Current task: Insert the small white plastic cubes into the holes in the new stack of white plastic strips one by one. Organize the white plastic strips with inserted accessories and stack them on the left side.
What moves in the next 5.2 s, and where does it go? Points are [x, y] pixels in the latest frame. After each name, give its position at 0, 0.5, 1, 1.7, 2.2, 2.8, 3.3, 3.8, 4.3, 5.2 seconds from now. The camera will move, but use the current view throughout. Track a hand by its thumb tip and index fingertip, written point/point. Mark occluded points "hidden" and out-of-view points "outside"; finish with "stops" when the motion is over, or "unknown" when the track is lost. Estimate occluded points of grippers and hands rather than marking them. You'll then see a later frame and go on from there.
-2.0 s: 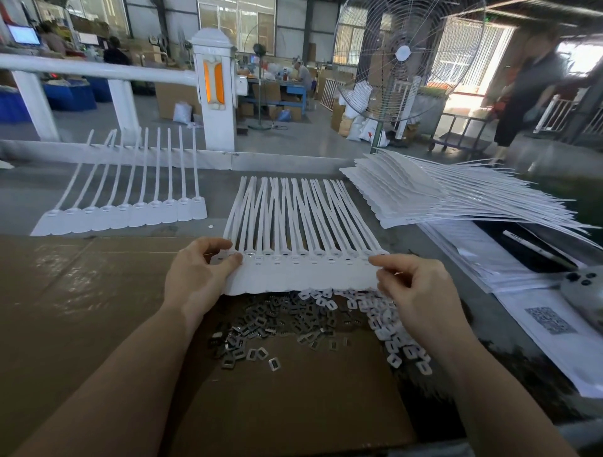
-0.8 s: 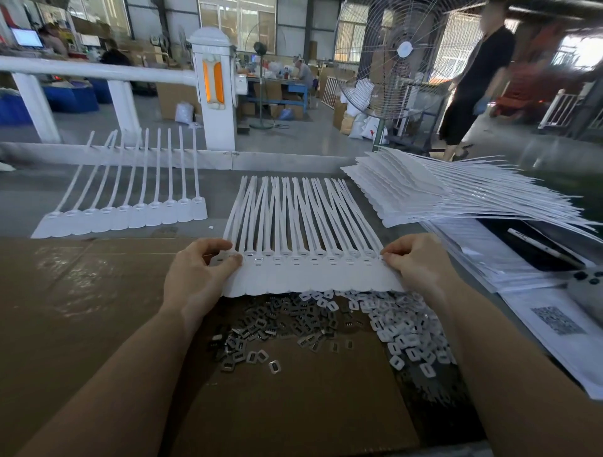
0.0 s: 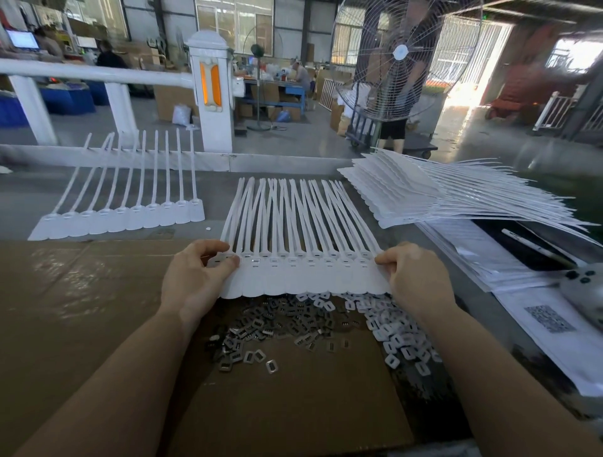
left hand: [237, 252]/[229, 243] [238, 253]/[230, 243] [229, 246]/[230, 240] [230, 244]/[236, 229] [230, 243]/[238, 230] [230, 241]/[232, 236] [223, 238]/[222, 240] [212, 233]/[218, 240] [204, 235]/[210, 241] [195, 237]/[198, 234]
right hand: [388, 256]/[375, 254] [400, 269]/[379, 263] [309, 292]/[314, 275] [324, 277]/[326, 271] [324, 276]/[328, 277] [329, 284]/[324, 277] [325, 277]/[323, 275] [320, 273]/[323, 276] stops

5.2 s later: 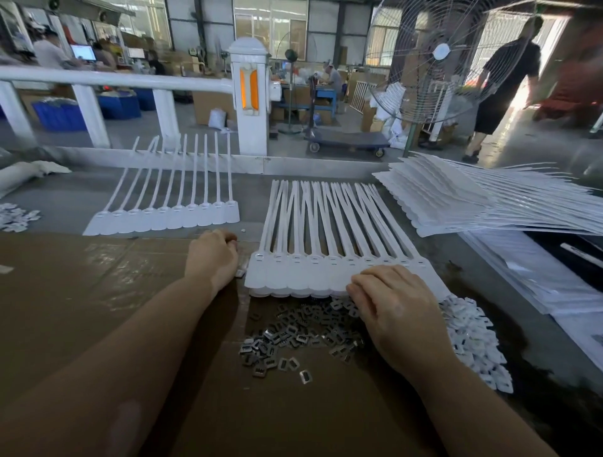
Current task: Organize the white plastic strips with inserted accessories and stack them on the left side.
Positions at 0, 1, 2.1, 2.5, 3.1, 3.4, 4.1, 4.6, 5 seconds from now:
white plastic seal strip sheet: [170, 196] [170, 196] [178, 196] [179, 196] stops
left hand: [231, 239]/[232, 236] [226, 233]/[216, 224] [240, 230]/[222, 217] [242, 229]/[220, 217] [245, 231]/[220, 220] [246, 232]/[221, 225] [241, 228]/[216, 220] stops

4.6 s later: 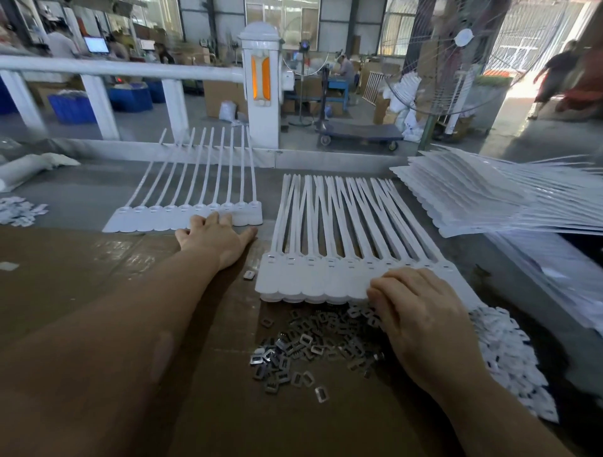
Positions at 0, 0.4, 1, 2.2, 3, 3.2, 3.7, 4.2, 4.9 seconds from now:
white plastic seal strip sheet: [192, 192] [193, 192] [193, 192] [212, 194] [203, 182] [247, 174] [327, 241] [328, 245] [331, 248]
left hand: [252, 225]/[226, 216] [253, 224]/[227, 218] [243, 220]/[215, 204] [258, 230]/[238, 208] [226, 177]/[229, 178] [275, 159]/[276, 153] [375, 255]/[389, 237] [284, 212]/[284, 209] [256, 241]/[253, 240]
right hand: [375, 288]/[376, 290] [376, 288]/[378, 288] [375, 287]/[378, 289] [376, 284]/[378, 291] [377, 284]/[378, 291] [377, 284]/[379, 291] [403, 274]/[399, 288] [401, 278]/[395, 275] [396, 284]/[390, 283]

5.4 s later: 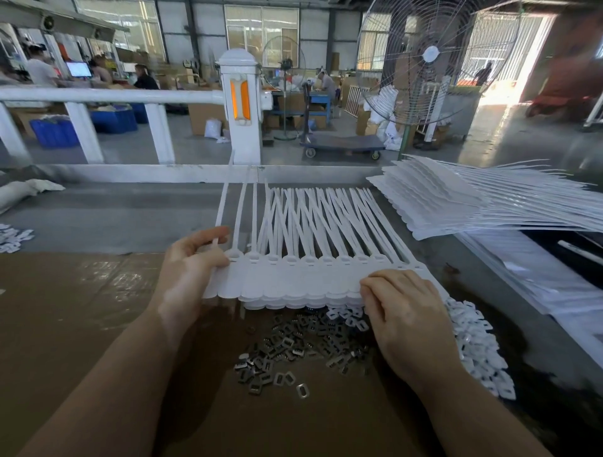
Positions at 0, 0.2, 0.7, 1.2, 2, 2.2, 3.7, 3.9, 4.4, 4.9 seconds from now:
white plastic seal strip sheet: [306, 253] [307, 248] [311, 242] [315, 249] [319, 244] [322, 242] [327, 255] stops
left hand: [227, 258]/[233, 228] [234, 257]/[234, 220] [240, 257]/[243, 214] [245, 265]/[248, 230] [243, 260]/[245, 236] [245, 261]/[249, 236] [259, 264]/[261, 236] [260, 263]/[264, 237] [265, 263]/[270, 243] [265, 265]/[269, 243]
right hand: [369, 285]/[366, 286] [369, 284]/[366, 287] [373, 281]/[370, 279] [378, 288]/[369, 272] [379, 284]/[371, 271] [393, 284]/[380, 266] [399, 298]/[386, 289] stops

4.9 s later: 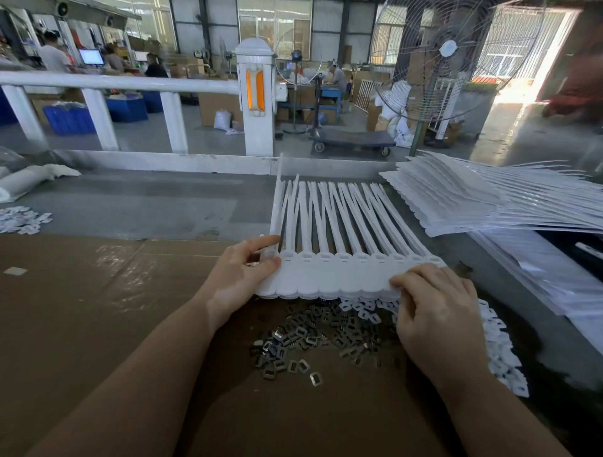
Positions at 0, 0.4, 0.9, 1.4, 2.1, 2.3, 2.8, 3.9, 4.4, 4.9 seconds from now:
small metal clip insert: hidden hidden hidden hidden hidden hidden [296, 326] [334, 276] [331, 277] [326, 279]
left hand: [279, 255]/[284, 234] [280, 255]/[283, 234] [282, 255]/[285, 235] [282, 257]/[285, 236] [283, 257]/[285, 236] [282, 257]/[285, 237] [283, 258]/[285, 235] [312, 262]/[318, 250] [323, 275]/[332, 264] [321, 281]/[328, 267]
right hand: [409, 291]/[396, 283] [339, 307]/[336, 309] [295, 329]/[301, 328] [304, 319]/[301, 324] [297, 324]/[295, 323] [302, 320]/[299, 325] [299, 326]/[298, 325] [338, 278]/[337, 273] [334, 280]/[334, 274] [327, 283]/[329, 276]

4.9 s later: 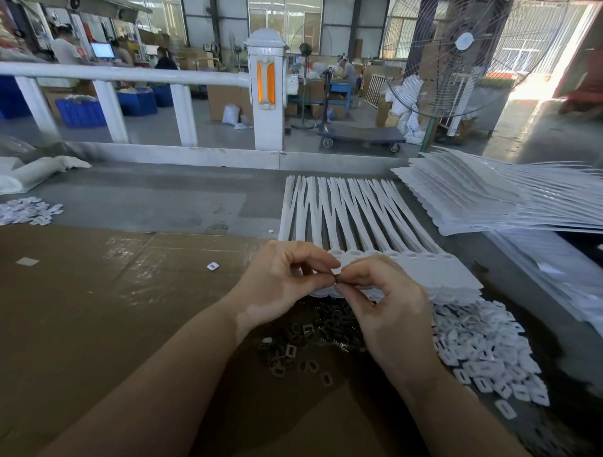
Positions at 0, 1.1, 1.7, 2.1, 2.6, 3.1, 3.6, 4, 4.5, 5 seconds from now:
small metal clip insert: [336, 279] [330, 264] [281, 240] [275, 248] [275, 250] [276, 252] hidden hidden hidden hidden
small metal clip insert: hidden hidden hidden hidden hidden hidden hidden [314, 333] [316, 333] [317, 319]
left hand: [331, 280]/[339, 266] [328, 269]/[334, 257] [278, 242]/[281, 235] [272, 245]/[277, 245] [274, 249]/[275, 248] [277, 251]/[274, 253] [283, 242]/[283, 241] [315, 332]/[316, 326] [318, 337]/[329, 326] [320, 318]/[317, 320]
right hand: [337, 282]/[340, 276] [345, 277]/[342, 275] [342, 294]/[340, 287] stops

